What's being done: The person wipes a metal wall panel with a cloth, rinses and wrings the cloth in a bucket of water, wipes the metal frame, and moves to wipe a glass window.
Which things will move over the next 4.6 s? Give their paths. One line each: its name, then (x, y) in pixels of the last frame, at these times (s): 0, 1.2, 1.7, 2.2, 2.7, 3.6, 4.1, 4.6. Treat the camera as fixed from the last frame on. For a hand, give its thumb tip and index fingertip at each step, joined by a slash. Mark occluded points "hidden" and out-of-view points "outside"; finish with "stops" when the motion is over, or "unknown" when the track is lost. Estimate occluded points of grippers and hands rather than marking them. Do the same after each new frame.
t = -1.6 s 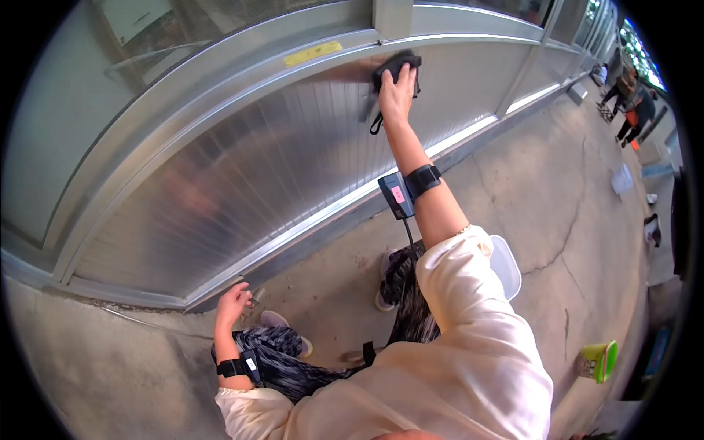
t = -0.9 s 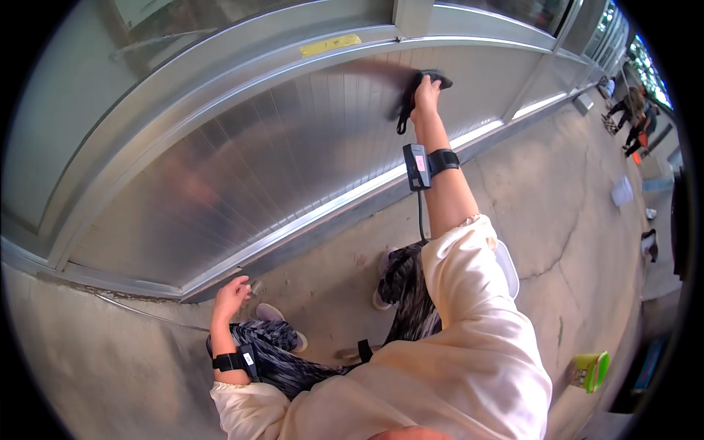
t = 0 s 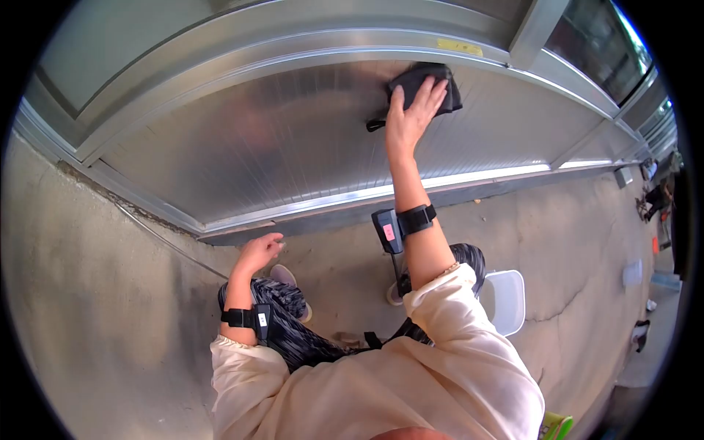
dark gray cleaning cloth: (424, 89) (402, 90) (441, 90) (430, 101) (425, 90) (464, 87) (458, 104) (462, 107)
right hand: (398, 90)/(430, 76) (374, 96)/(401, 76) (418, 96)/(453, 81) (409, 107)/(436, 86) (402, 105)/(422, 77) (447, 96)/(474, 77) (450, 116)/(473, 99) (454, 120)/(474, 103)

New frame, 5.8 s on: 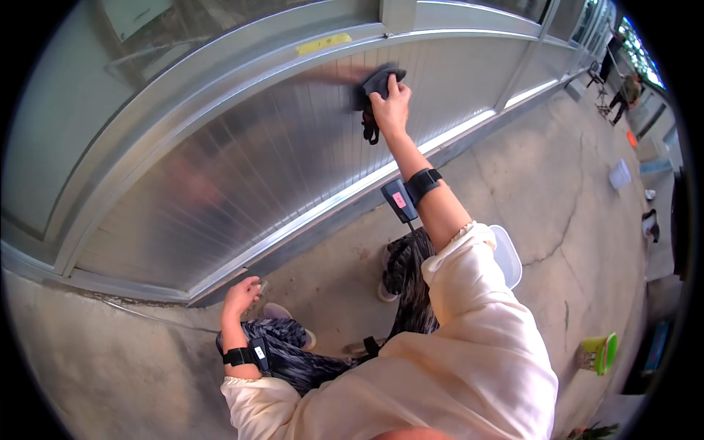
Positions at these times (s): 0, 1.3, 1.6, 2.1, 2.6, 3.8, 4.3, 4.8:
dark gray cleaning cloth: (380, 88) (399, 66) (359, 76) (270, 231) (185, 302) (120, 276) (113, 276) (119, 271)
left hand: (256, 288)/(256, 279) (257, 289)/(256, 280) (257, 288)/(256, 279) (224, 266)/(234, 256) (161, 309)/(167, 289) (140, 269)/(115, 263) (132, 274)/(108, 265) unknown
right hand: (375, 95)/(392, 74) (395, 67)/(411, 47) (352, 88)/(371, 62) (286, 205)/(264, 208) (264, 263)/(251, 231) (418, 280)/(435, 255) (422, 279)/(437, 254) (440, 271)/(451, 252)

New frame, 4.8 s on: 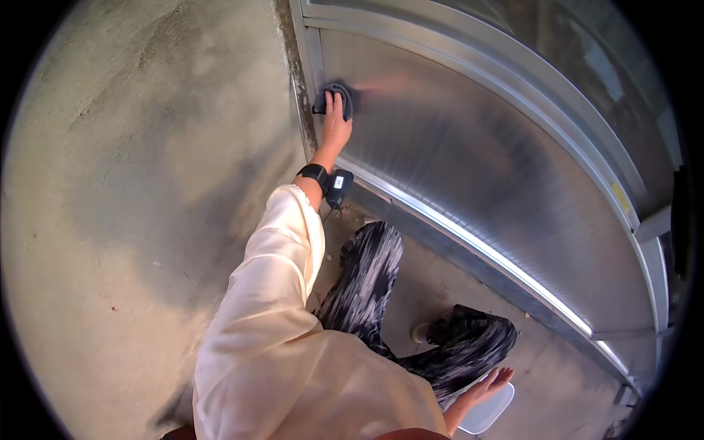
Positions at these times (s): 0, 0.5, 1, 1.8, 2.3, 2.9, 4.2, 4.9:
dark gray cleaning cloth: (361, 85) (375, 92) (385, 100) (416, 82) (428, 95) (432, 121) (464, 121) (487, 141)
right hand: (500, 371)/(513, 370) (481, 380)/(488, 376) stops

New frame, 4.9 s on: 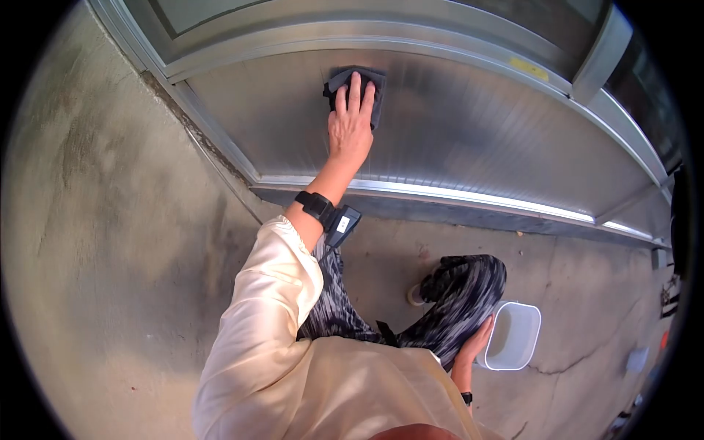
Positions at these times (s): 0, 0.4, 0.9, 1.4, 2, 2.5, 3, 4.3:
dark gray cleaning cloth: (356, 93) (359, 114) (359, 99) (373, 107) (389, 108) (399, 117) (404, 126) (432, 82)
left hand: (356, 120)/(370, 85) (366, 134)/(372, 105) (362, 121)/(371, 88) (376, 128)/(386, 100) (389, 124)/(400, 97) (395, 127)/(405, 103) (400, 139)/(411, 113) (422, 100)/(432, 78)

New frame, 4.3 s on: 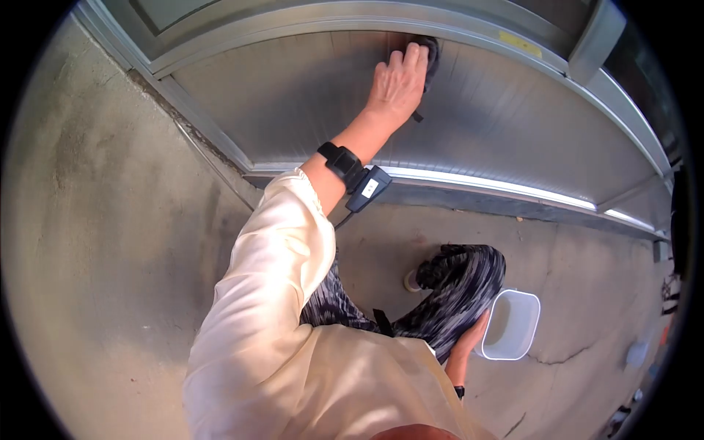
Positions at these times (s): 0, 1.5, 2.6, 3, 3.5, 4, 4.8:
dark gray cleaning cloth: (420, 62) (260, 161) (279, 138) (289, 158) (287, 100) (309, 157) (316, 87)
left hand: (411, 81)/(420, 57) (236, 148)/(252, 150) (251, 124)/(269, 129) (261, 149)/(282, 151) (228, 82)/(266, 77) (283, 149)/(305, 147) (279, 72)/(314, 70)

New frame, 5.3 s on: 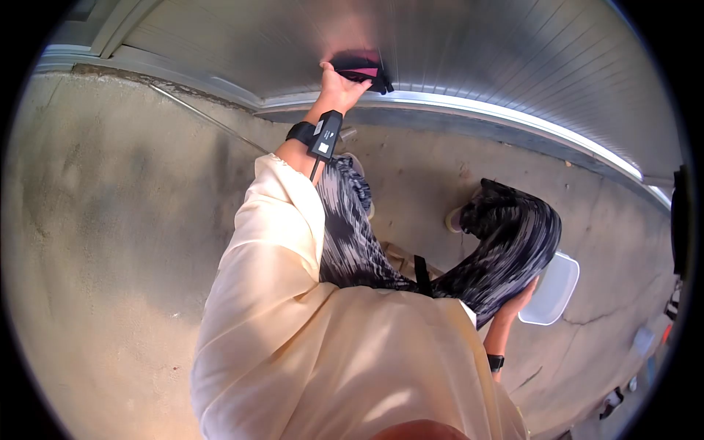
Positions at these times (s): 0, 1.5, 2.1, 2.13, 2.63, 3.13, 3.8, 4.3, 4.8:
dark gray cleaning cloth: (360, 71) (389, 46) (370, 23) (362, 24) (302, 89) (275, 95) (361, 90) (482, 115) (532, 149)
left hand: (327, 60)/(353, 57) (272, 84)/(280, 71) (247, 89)/(248, 75) (244, 91)/(244, 76) (350, 86)/(355, 76) (322, 70)/(327, 59) (380, 106)/(386, 95) (408, 183)/(418, 172) (428, 175)/(438, 165)
right hand: (534, 281)/(534, 269) (395, 63)/(367, 52) (385, 46)/(349, 37) (377, 41)/(341, 34) (317, 100)/(299, 95) (279, 112)/(276, 106) (375, 95)/(368, 88) (472, 123)/(459, 108) (525, 141)/(521, 127)

